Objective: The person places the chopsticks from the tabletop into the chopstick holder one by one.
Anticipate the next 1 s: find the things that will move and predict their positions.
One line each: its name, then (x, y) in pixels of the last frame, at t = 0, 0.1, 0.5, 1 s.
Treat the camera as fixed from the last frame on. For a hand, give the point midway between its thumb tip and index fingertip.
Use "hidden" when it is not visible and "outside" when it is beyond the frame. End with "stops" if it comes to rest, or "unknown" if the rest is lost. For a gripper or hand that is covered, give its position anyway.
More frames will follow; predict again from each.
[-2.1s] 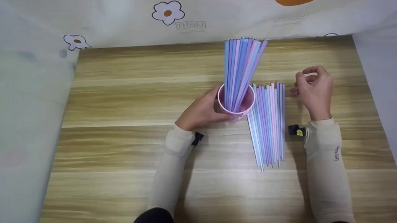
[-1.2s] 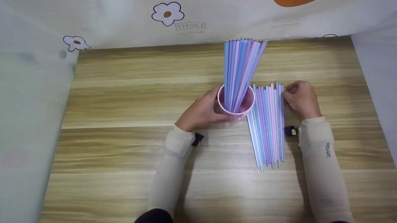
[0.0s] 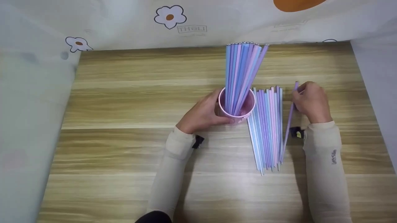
purple chopstick: (289, 121) (290, 115) (295, 85) (287, 57)
right hand: (294, 94) (296, 89) (309, 54) (310, 24)

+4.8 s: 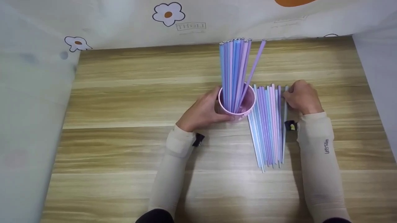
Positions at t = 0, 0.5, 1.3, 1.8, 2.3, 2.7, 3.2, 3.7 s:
light blue chopstick: (285, 125) (286, 109) (293, 61) (268, 65) (251, 76) stops
right hand: (287, 99) (298, 76) (322, 28) (287, 35) (259, 52) (265, 56) (285, 73) (279, 91)

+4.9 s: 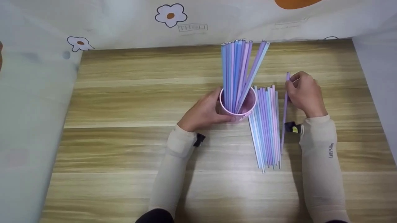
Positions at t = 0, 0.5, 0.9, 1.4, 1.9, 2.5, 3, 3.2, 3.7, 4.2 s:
purple chopstick: (285, 113) (284, 99) (283, 79) (278, 52) (264, 62) (252, 77) stops
right hand: (286, 83) (292, 67) (297, 42) (297, 15) (277, 30) (258, 56) (275, 61) (281, 69) (286, 83) (276, 96)

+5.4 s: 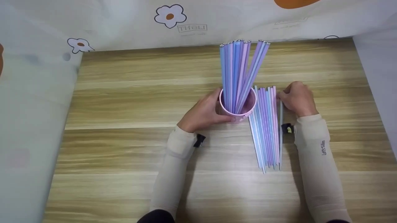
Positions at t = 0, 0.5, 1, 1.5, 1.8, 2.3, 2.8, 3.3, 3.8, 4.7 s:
light blue chopstick: (281, 131) (281, 121) (281, 102) (284, 70) (278, 61) (259, 76) (253, 80) (258, 81) stops
right hand: (279, 97) (291, 82) (301, 63) (322, 27) (316, 22) (279, 43) (266, 53) (274, 57) (286, 71) (273, 98)

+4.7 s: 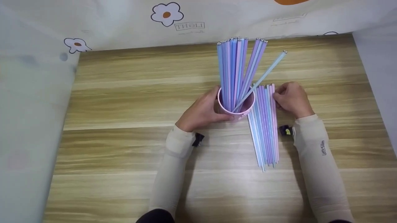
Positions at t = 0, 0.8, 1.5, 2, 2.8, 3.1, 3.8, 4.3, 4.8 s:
pink chopstick: (276, 123) (277, 124) (280, 106) (301, 70) (279, 66) (264, 74) (257, 79) stops
right hand: (272, 96) (273, 102) (288, 80) (318, 42) (295, 42) (274, 56) (264, 66) (279, 69) (276, 84)

